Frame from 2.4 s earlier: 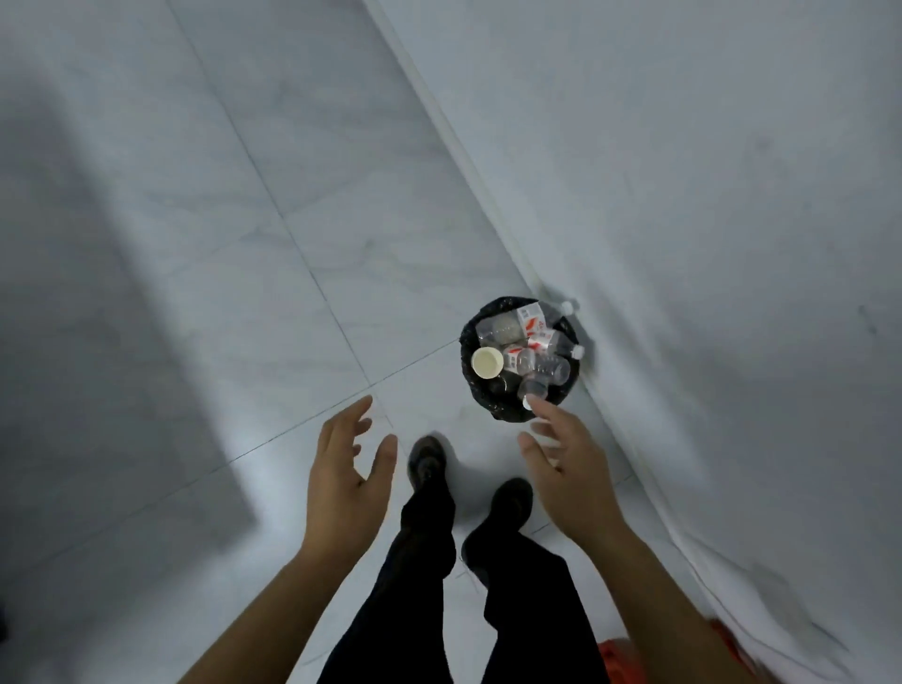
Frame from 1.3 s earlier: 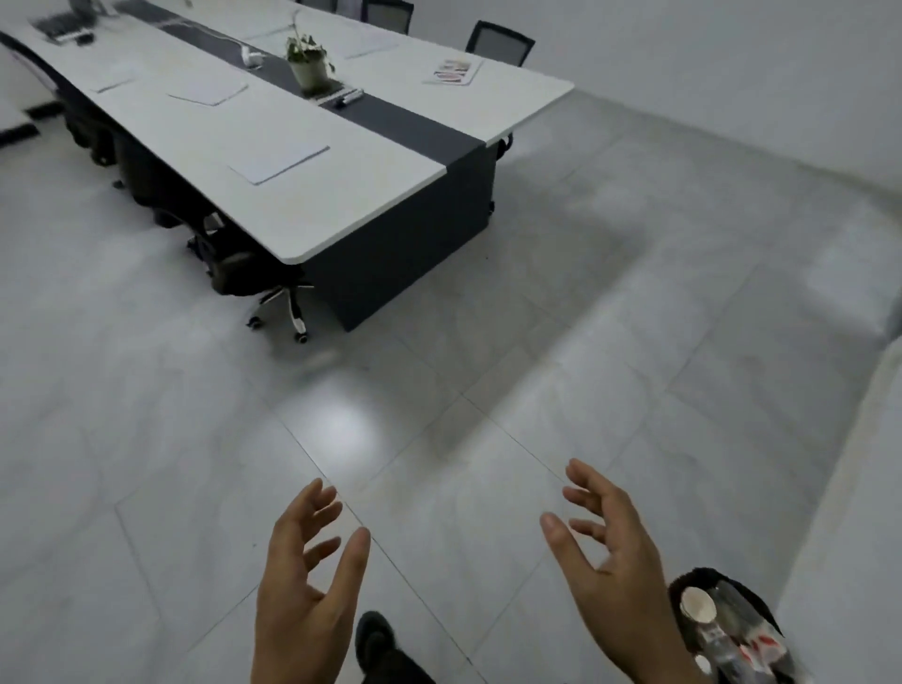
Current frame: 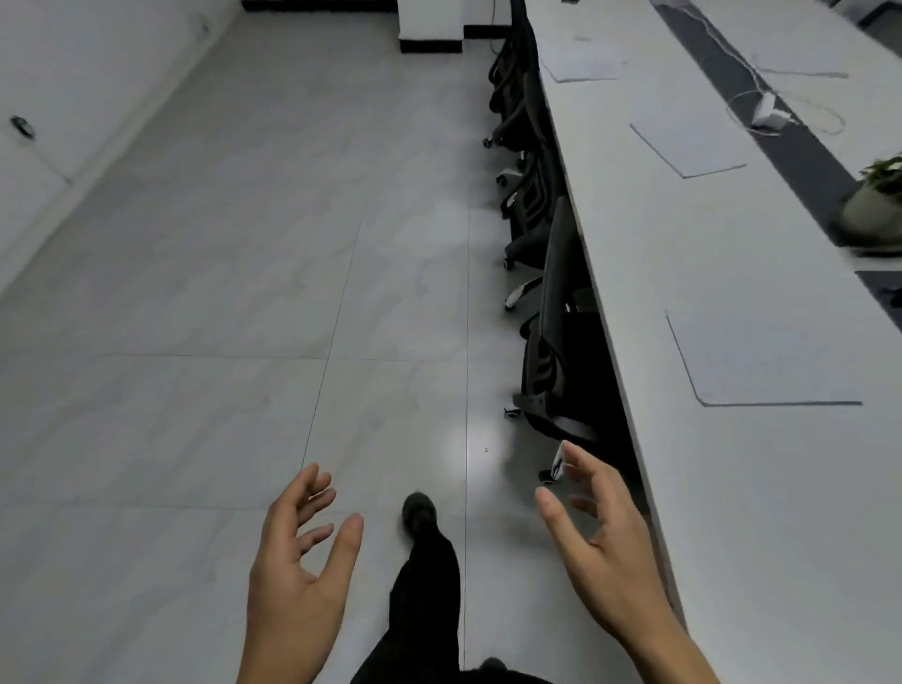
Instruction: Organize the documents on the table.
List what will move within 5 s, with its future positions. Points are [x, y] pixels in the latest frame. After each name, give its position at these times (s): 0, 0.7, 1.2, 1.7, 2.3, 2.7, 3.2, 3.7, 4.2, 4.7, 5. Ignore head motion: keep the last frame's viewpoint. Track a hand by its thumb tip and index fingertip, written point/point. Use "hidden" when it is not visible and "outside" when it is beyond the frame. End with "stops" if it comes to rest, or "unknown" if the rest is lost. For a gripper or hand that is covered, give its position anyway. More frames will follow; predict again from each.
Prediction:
printed document stack with teal binder clip: [579, 61] [579, 61] [579, 61] [579, 61] [579, 61] [579, 61] [575, 80] [575, 76] outside outside [455, 23]
small patterned notepad: hidden [582, 34] [582, 34] [582, 34] [582, 34] [582, 34] [573, 46] [563, 43] outside outside outside
left hand: [354, 524]/[324, 469] [384, 109]/[373, 82] outside outside outside [574, 16]/[583, 9] [566, 45]/[578, 45] [556, 41]/[575, 35] outside outside outside
right hand: [544, 498]/[560, 444] [482, 144]/[500, 121] [475, 17]/[491, 7] outside outside/[587, 6] [580, 41]/[589, 60] [553, 60]/[551, 82] [548, 62]/[548, 70] outside outside [423, 13]/[426, 11]

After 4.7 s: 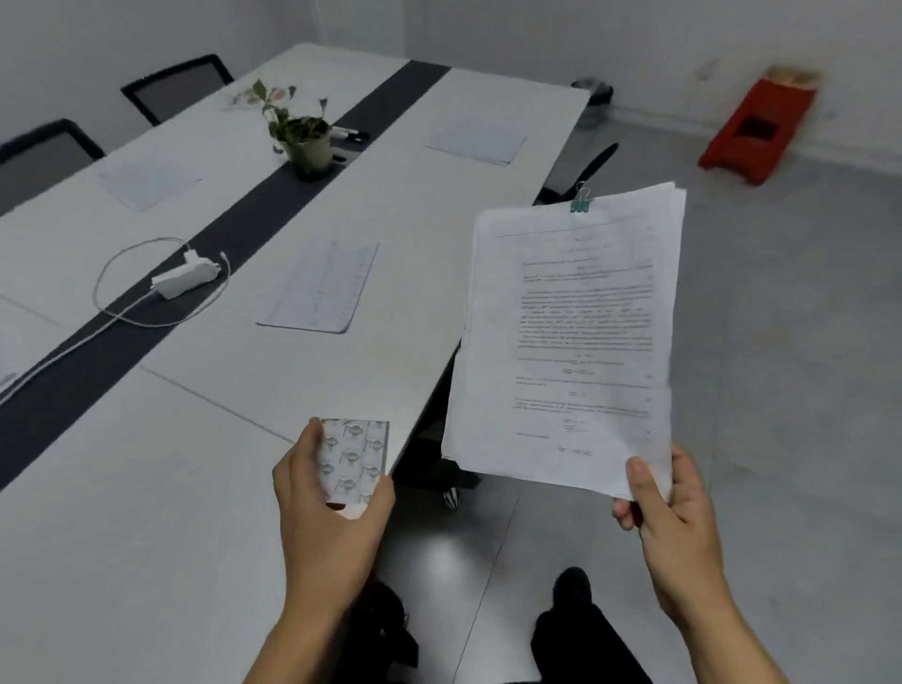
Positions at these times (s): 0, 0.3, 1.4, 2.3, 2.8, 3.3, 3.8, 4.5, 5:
printed document stack with teal binder clip: [567, 343] [685, 278] [753, 74] outside [545, 5] [515, 63] [499, 114] [492, 119] [487, 121]
small patterned notepad: [352, 460] [526, 322] [674, 57] outside outside [572, 51] [558, 89] [554, 104] [554, 100]
left hand: [386, 480]/[324, 419] [562, 338]/[504, 282] [682, 72]/[675, 36] outside outside [575, 44]/[567, 52] [563, 81]/[554, 92] [567, 100]/[554, 104] [558, 67]/[553, 78]
right hand: [635, 460]/[630, 436] [756, 361]/[753, 341] [785, 94]/[786, 82] outside outside [542, 17]/[537, 22] [513, 59]/[500, 64] [522, 74]/[509, 80] [521, 50]/[509, 58]

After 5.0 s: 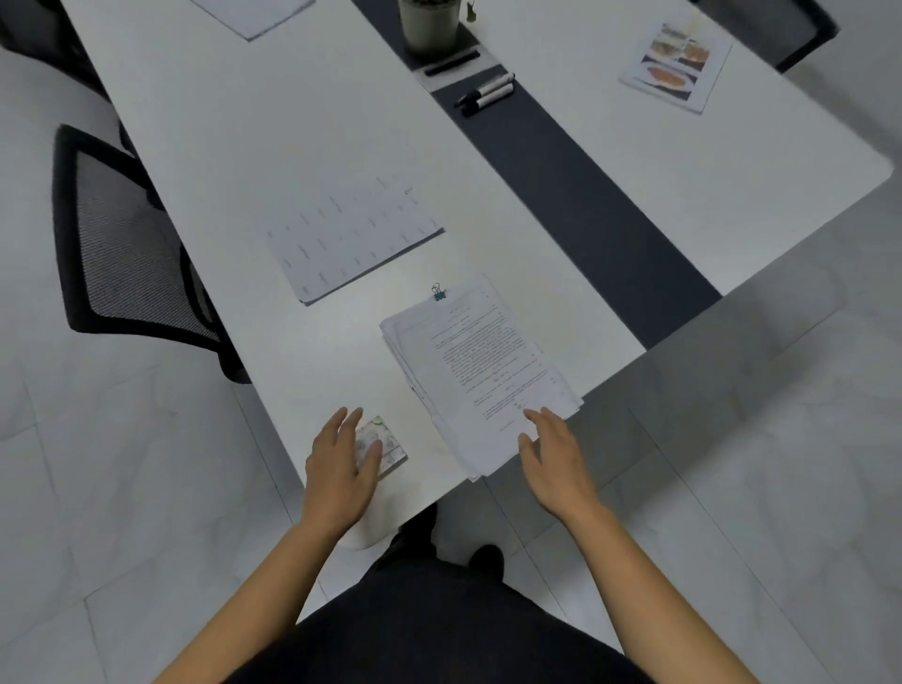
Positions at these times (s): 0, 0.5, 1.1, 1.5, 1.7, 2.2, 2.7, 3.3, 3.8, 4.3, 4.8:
paper-clipped handwritten sheets with dense word columns: [254, 11] [254, 11] [254, 11] [254, 11] [254, 11] [254, 11] [254, 11] [254, 11] [220, 16] outside [203, 26]
left hand: [376, 442]/[357, 410] [268, 552]/[214, 508] outside outside outside outside outside outside outside outside [173, 26]/[185, 20]
right hand: [524, 434]/[531, 408] [467, 489]/[483, 438] [74, 464]/[66, 420] outside outside outside outside [145, 13]/[165, 2] [131, 0]/outside [151, 87]/[184, 108] [311, 239]/[325, 279]

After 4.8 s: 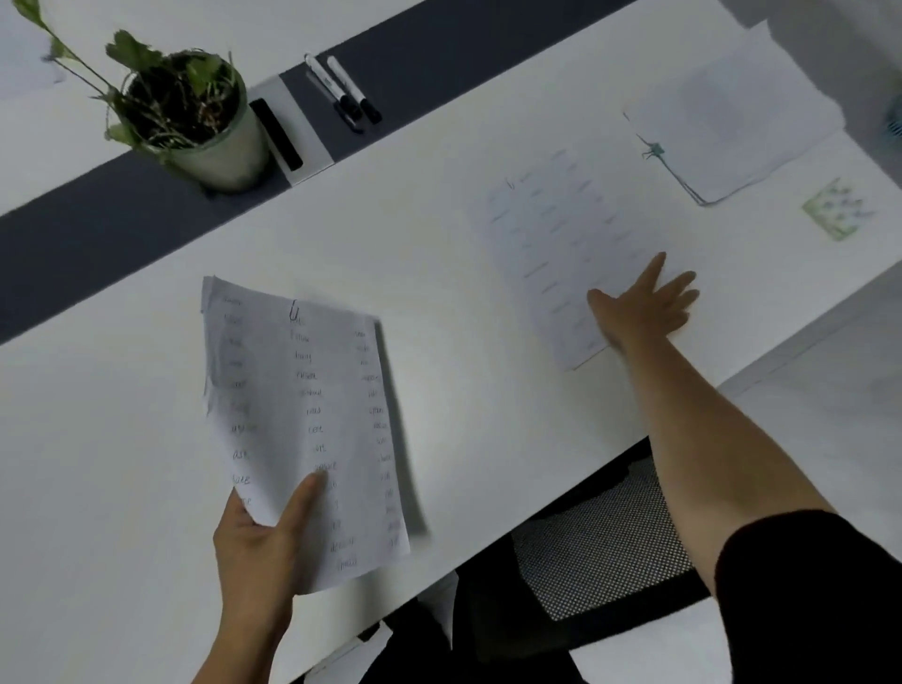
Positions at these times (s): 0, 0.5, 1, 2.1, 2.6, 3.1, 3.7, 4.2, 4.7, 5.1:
paper-clipped handwritten sheets with dense word columns: [303, 430] [307, 430] [301, 604] outside outside outside outside outside [772, 94] [753, 113]
paper-clipped handwritten sheets with sparse word columns: [571, 254] [508, 330] [603, 545] outside outside [776, 44] [701, 153] hidden hidden hidden
left hand: [317, 477]/[291, 463] [316, 477]/[289, 455] [305, 620]/[283, 583] outside outside outside outside outside [844, 105]/[821, 131] [821, 119]/[800, 157]
right hand: [594, 295]/[664, 263] [520, 375]/[554, 376] [620, 645]/[652, 613] outside outside outside [769, 47]/[738, 53] outside [761, 32]/[713, 43] [744, 34]/[711, 49]

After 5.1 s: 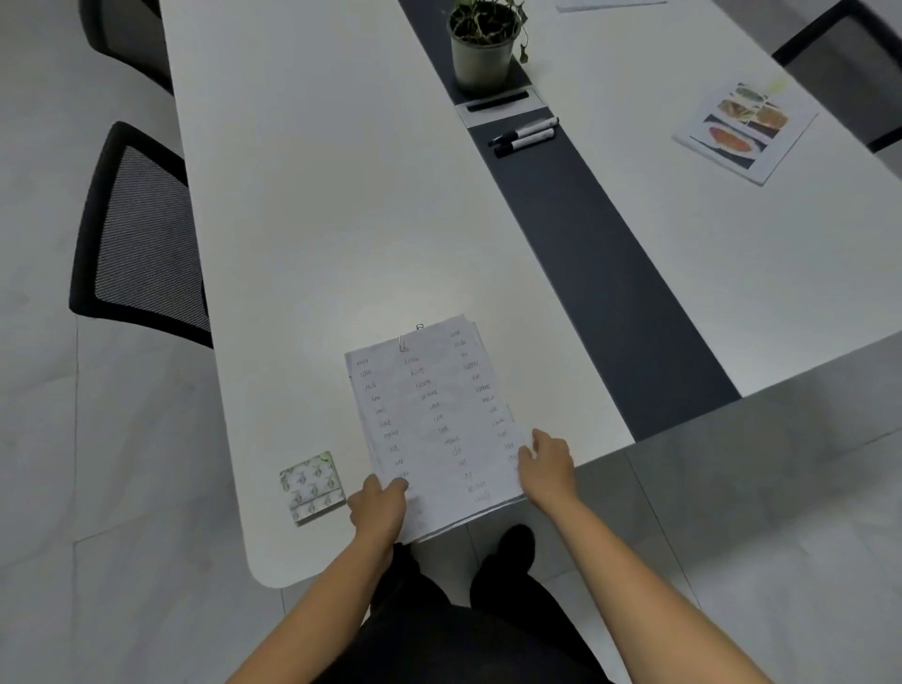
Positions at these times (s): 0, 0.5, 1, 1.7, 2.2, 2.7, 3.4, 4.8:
left hand: [400, 481]/[383, 479] [382, 449]/[357, 407] [560, 445]/[567, 393] outside outside outside outside outside
right hand: [526, 449]/[529, 433] [571, 456]/[586, 429] outside outside outside outside outside outside

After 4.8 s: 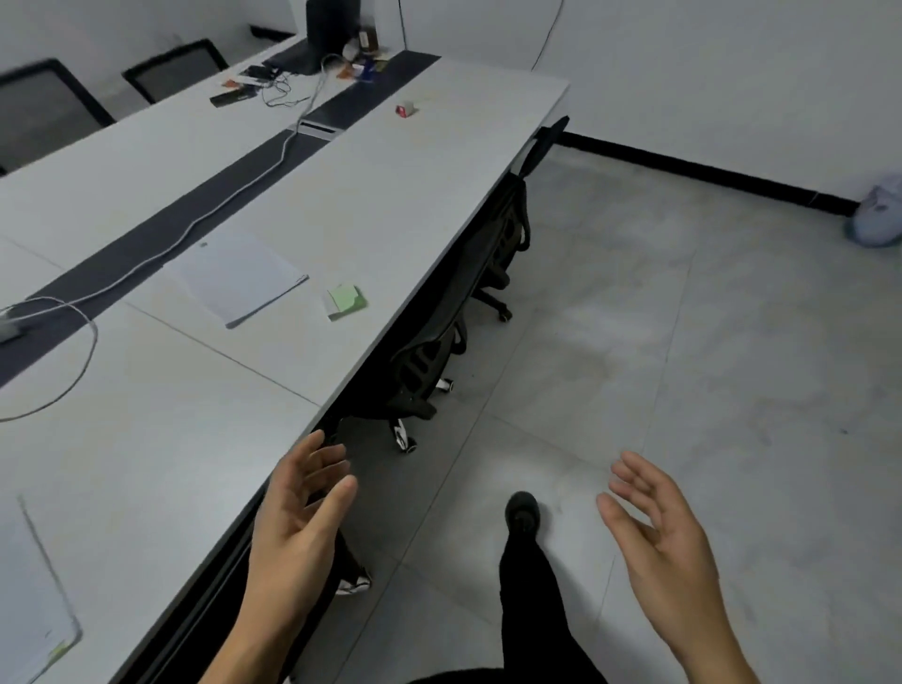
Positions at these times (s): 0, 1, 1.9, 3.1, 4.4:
blank paper stack with teal binder clip: [235, 274] [235, 274] [252, 270] outside hidden
green sticky note pad: [344, 300] [344, 300] [359, 297] [342, 624] hidden
left hand: [349, 483]/[330, 434] [247, 268]/[216, 298] [251, 310]/[244, 308] outside unknown
right hand: [602, 496]/[618, 453] [339, 267]/[336, 249] [349, 297]/[365, 288] [348, 610]/[302, 630] unknown

